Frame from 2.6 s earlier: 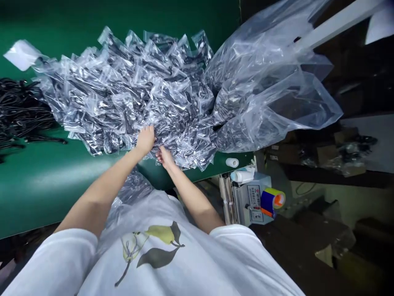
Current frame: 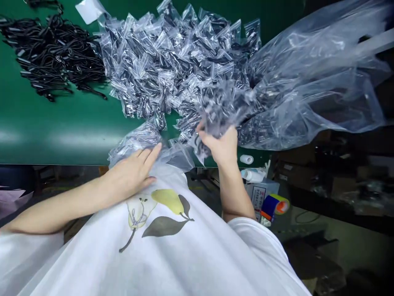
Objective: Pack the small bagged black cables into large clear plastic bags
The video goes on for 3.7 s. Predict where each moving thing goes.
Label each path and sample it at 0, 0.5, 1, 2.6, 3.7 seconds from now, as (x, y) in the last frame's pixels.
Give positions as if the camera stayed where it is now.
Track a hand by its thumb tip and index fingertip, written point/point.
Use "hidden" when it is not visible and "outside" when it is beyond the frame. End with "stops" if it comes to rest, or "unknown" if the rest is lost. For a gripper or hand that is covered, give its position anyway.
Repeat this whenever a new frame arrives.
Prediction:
large clear plastic bag: (145, 148) (138, 159) (139, 154) (150, 151) (150, 151)
bunch of small bagged black cables: hidden hidden hidden (182, 124) (189, 111)
left hand: (156, 175)/(159, 152) (163, 198)/(172, 184) (157, 204)/(169, 199) (176, 128)/(174, 120) (189, 123)/(186, 115)

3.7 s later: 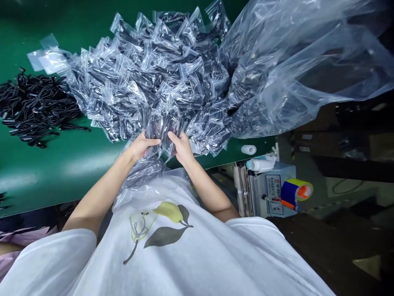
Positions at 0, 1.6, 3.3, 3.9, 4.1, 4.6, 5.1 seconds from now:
large clear plastic bag: (140, 177) (130, 175) (113, 197) (117, 193) (121, 191) (109, 210) (128, 191)
bunch of small bagged black cables: (161, 129) (120, 216) hidden hidden hidden hidden hidden
left hand: (163, 143)/(162, 132) (98, 222)/(102, 217) unknown

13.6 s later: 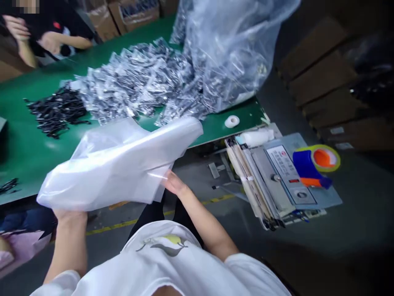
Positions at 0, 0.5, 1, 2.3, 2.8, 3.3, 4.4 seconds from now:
stack of empty clear plastic bags: (120, 164) (74, 156) (73, 160) (63, 159) (75, 154) stops
bunch of small bagged black cables: hidden (180, 115) (180, 115) (180, 115) (180, 115) (170, 115) (165, 119)
left hand: (54, 178)/(66, 164) (31, 194)/(35, 186) (96, 168)/(93, 163) (77, 155)/(75, 156) (143, 119)/(142, 112) (164, 120)/(166, 110) (152, 125)/(148, 122)
right hand: (166, 168)/(155, 168) (104, 150)/(105, 150) unknown

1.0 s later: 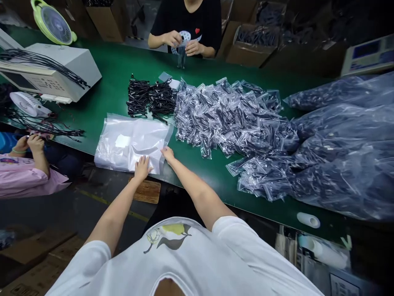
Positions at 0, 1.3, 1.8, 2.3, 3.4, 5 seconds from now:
stack of empty clear plastic bags: (133, 144) (133, 144) (143, 145) stops
bunch of small bagged black cables: (262, 177) (262, 177) (262, 177) (250, 167) (242, 168) (242, 165)
left hand: (150, 167)/(149, 159) (151, 153)/(151, 154) (240, 170)/(240, 160) (243, 171)/(251, 162) (228, 167)/(225, 161) (250, 160)/(243, 163)

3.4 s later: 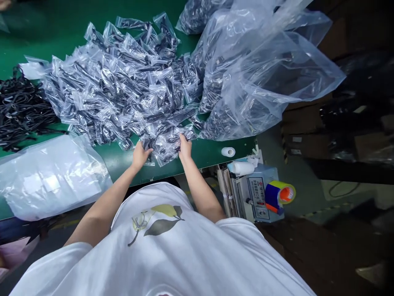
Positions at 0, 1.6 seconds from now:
bunch of small bagged black cables: (163, 141) (134, 159)
left hand: (149, 149)/(144, 145) (126, 159)/(138, 154)

